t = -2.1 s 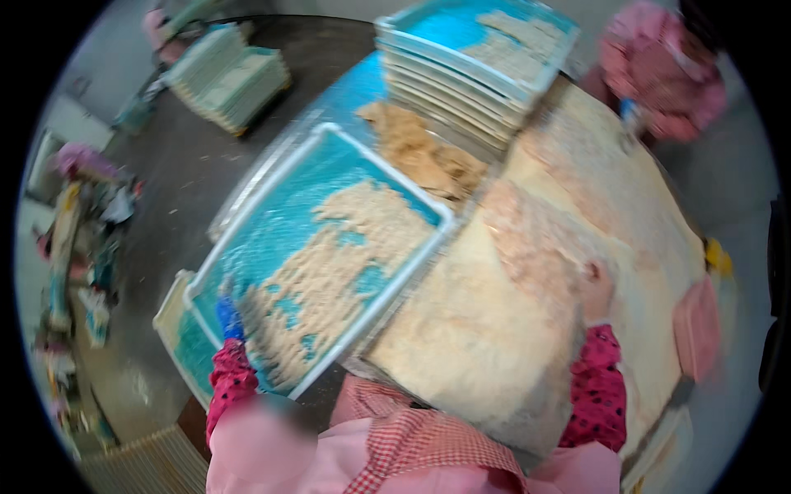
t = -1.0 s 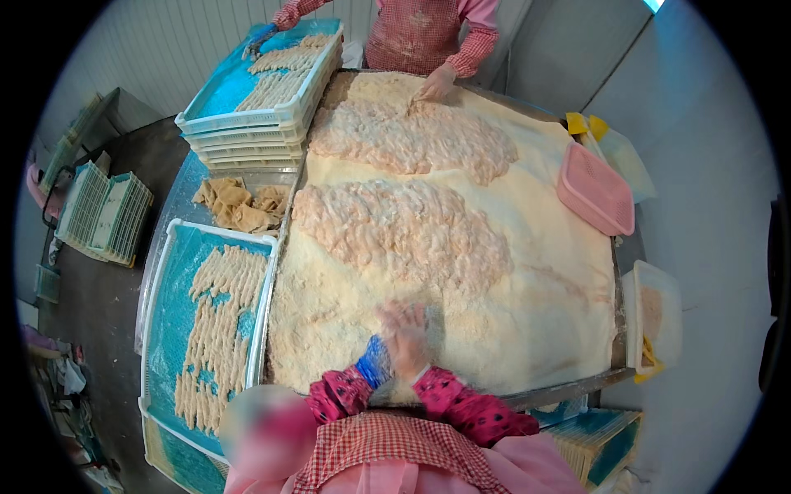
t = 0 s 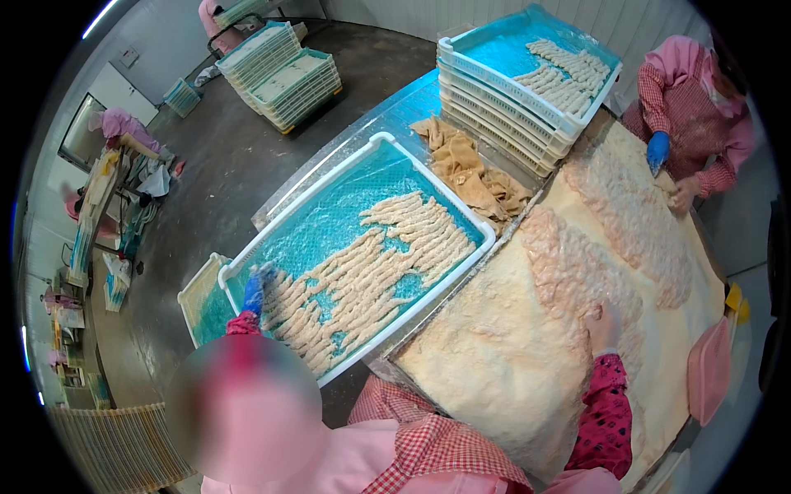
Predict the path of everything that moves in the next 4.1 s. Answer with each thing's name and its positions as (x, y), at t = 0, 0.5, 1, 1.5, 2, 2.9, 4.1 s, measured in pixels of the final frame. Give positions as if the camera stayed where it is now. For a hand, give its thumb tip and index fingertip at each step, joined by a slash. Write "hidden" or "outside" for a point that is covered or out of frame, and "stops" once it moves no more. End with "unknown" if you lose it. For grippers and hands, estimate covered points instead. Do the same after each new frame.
chicken strip: (596, 310) (544, 394) (542, 372) (548, 384) (514, 359) hidden hidden
chicken strip: hidden hidden hidden hidden hidden (577, 397) (539, 398)
left hand: (249, 262)/(263, 258) (395, 318)/(397, 287) (517, 377)/(535, 362) (540, 388)/(545, 378) (513, 327)/(530, 329) (349, 236)/(352, 222) (534, 391)/(543, 381)
right hand: (592, 314)/(599, 307) (546, 415)/(561, 399) (562, 429)/(580, 423) (554, 395)/(564, 372) (590, 353)/(602, 343) (572, 398)/(580, 386) (552, 399)/(560, 373)

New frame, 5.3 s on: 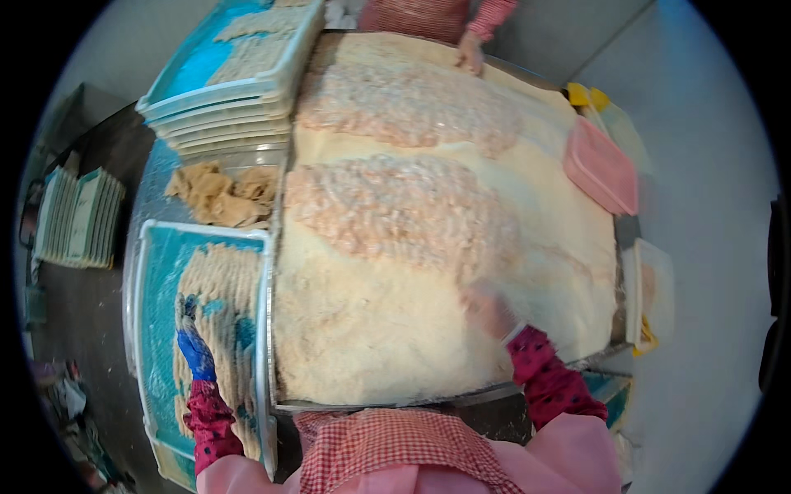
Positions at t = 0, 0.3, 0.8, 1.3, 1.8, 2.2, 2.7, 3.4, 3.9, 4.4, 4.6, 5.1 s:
chicken strip: (467, 296) (451, 317) (450, 313) (439, 328) (359, 304) (175, 264) (187, 263) (187, 263) (187, 263) (187, 263) (187, 263) hidden
chicken strip: hidden hidden hidden hidden hidden (467, 193) (452, 276) (443, 315) (395, 325) (410, 324) (390, 298) (178, 309)
left hand: (188, 313)/(187, 296) (404, 346)/(411, 309) (442, 329)/(448, 303) (427, 315)/(434, 306) (324, 281)/(346, 275) (156, 258)/(169, 248) (195, 276)/(192, 261) (381, 313)/(382, 297) (379, 307)/(391, 289) (402, 322)/(411, 307) (386, 313)/(398, 296) (163, 313)/(173, 297)
right hand: (475, 307)/(474, 296) (455, 337)/(474, 308) (470, 329)/(484, 312) (447, 325)/(453, 298) (447, 215)/(455, 199) (459, 200)/(463, 191) (463, 284)/(462, 271) (463, 330)/(461, 317) (414, 349)/(409, 330) (403, 352)/(393, 317) (388, 333)/(386, 289) (382, 187)/(380, 177)

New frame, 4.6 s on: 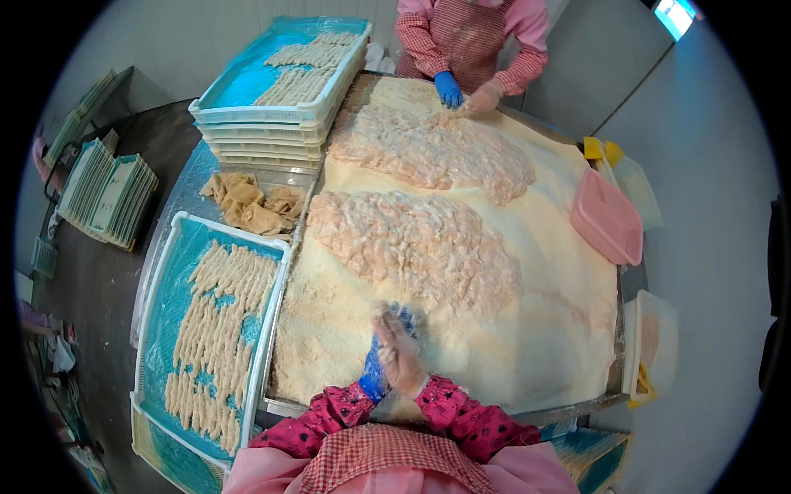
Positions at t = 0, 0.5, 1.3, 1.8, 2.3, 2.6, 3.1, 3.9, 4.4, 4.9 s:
chicken strip: (386, 319) (192, 299) hidden hidden hidden hidden hidden hidden hidden hidden
chicken strip: hidden (397, 211) (375, 332) (360, 323) (392, 329) (365, 328) hidden hidden hidden hidden
chicken strip: hidden hidden hidden (467, 282) (466, 306) (498, 302) (433, 336) (402, 356) (390, 357) (297, 307)
left hand: (382, 333)/(396, 321) (177, 298)/(189, 287) (377, 345)/(379, 329) (364, 336)/(370, 317) (397, 338)/(403, 322) (372, 337)/(375, 324) (381, 359)/(385, 324) (368, 363)/(375, 345) (397, 356)/(401, 336) (264, 296)/(283, 283)
right hand: (378, 346)/(382, 306) (393, 221)/(392, 212) (422, 366)/(433, 340) (466, 285)/(471, 278) (469, 336)/(477, 327) (484, 303)/(490, 300) (446, 365)/(465, 339) (441, 363)/(443, 347) (395, 353)/(398, 324) (470, 287)/(468, 276)

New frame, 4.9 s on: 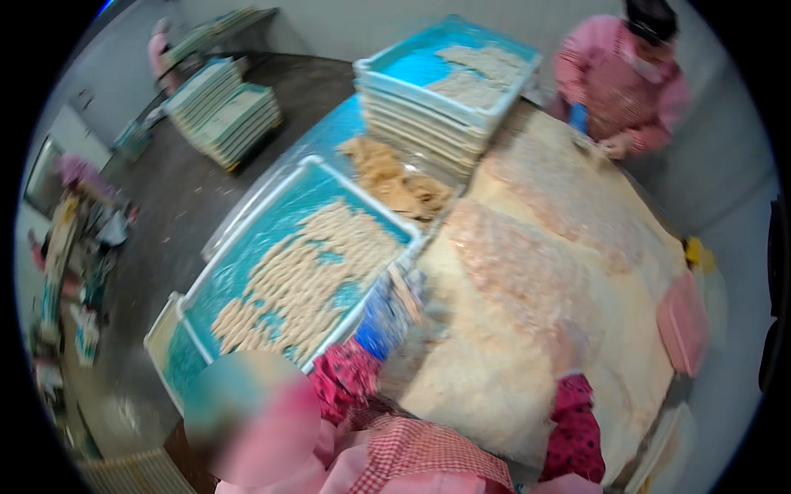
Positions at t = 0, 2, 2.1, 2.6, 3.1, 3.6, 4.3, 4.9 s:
chicken strip: hidden (482, 362) (460, 352) (282, 197) (323, 193) (272, 249) hidden hidden
chicken strip: hidden hidden hidden hidden hidden (568, 302) (480, 373) (487, 376)
left hand: (381, 272)/(403, 267) (473, 362)/(479, 338) (464, 338)/(470, 326) (279, 197)/(290, 197) (330, 205)/(330, 191) (267, 266)/(268, 254) (455, 379)/(474, 352) (481, 369)/(491, 358)
right hand: (557, 335)/(559, 324) (475, 361)/(492, 335) (466, 347)/(485, 315) (543, 279)/(544, 272) (546, 279)/(553, 268) (566, 304)/(567, 296) (484, 386)/(501, 366) (504, 372)/(519, 353)

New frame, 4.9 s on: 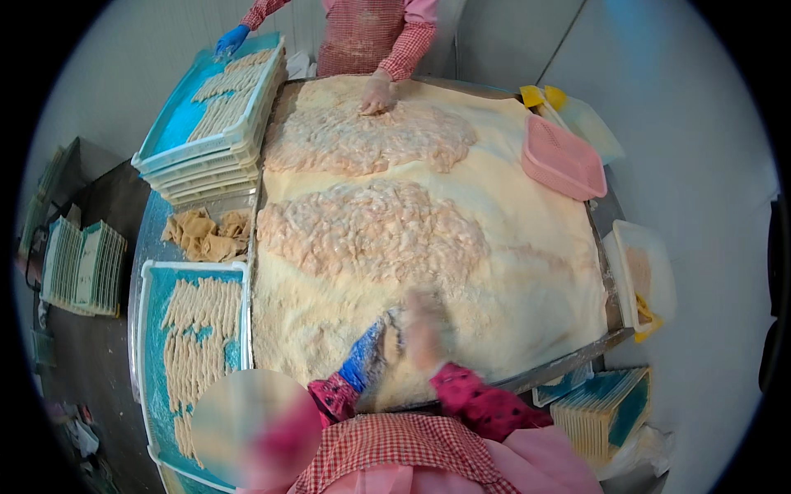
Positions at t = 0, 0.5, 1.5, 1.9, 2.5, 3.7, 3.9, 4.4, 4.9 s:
chicken strip: (392, 338) (368, 327) hidden hidden hidden hidden hidden hidden hidden
chicken strip: hidden hidden (416, 266) (391, 333) (382, 342) hidden hidden hidden hidden
chicken strip: hidden hidden hidden hidden hidden (417, 305) (413, 325) (331, 320) (352, 331)
left hand: (380, 336)/(384, 321) (348, 334)/(355, 316) (167, 411)/(162, 401) (385, 363)/(377, 327) (374, 332)/(386, 322) (173, 388)/(166, 378) (310, 357)/(300, 332) (327, 322)/(330, 309) (336, 317)/(356, 299)
right hand: (396, 327)/(397, 302) (350, 341)/(345, 306) (417, 272)/(412, 262) (410, 346)/(403, 320) (383, 330)/(381, 300) (427, 313)/(420, 299) (419, 331)/(414, 311) (433, 336)/(420, 322) (367, 365)/(359, 343)

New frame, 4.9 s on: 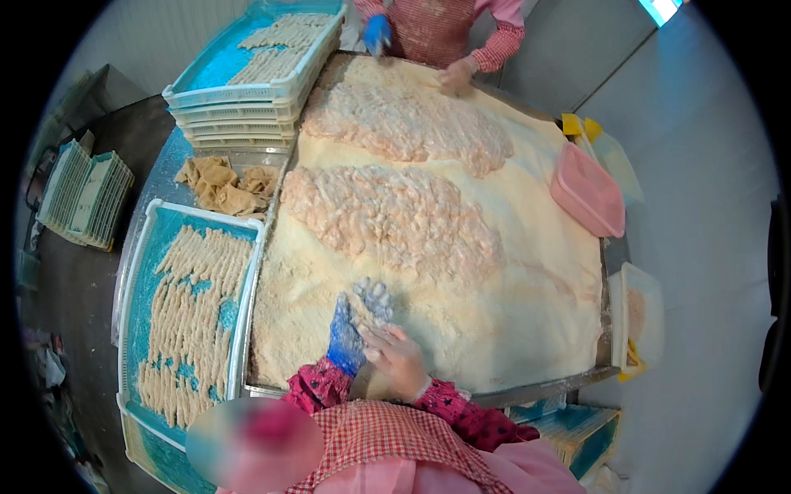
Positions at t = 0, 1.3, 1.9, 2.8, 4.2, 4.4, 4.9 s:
chicken strip: (363, 314) (123, 375) hidden hidden hidden hidden hidden
chicken strip: hidden (456, 256) (418, 325) (352, 314) hidden hidden hidden
chicken strip: hidden hidden hidden (455, 246) (364, 324) (384, 316) (359, 306)
left hand: (349, 297)/(372, 282) (120, 387)/(121, 380) (352, 321)/(344, 303) (348, 326)/(357, 310) (352, 306)/(373, 292) (345, 346)/(341, 310) (351, 309)/(366, 296)
right hand: (373, 351)/(370, 327) (455, 261)/(455, 254) (432, 341)/(437, 326) (453, 250)/(453, 239) (380, 343)/(372, 325) (352, 344)/(340, 317) (360, 307)/(363, 271)

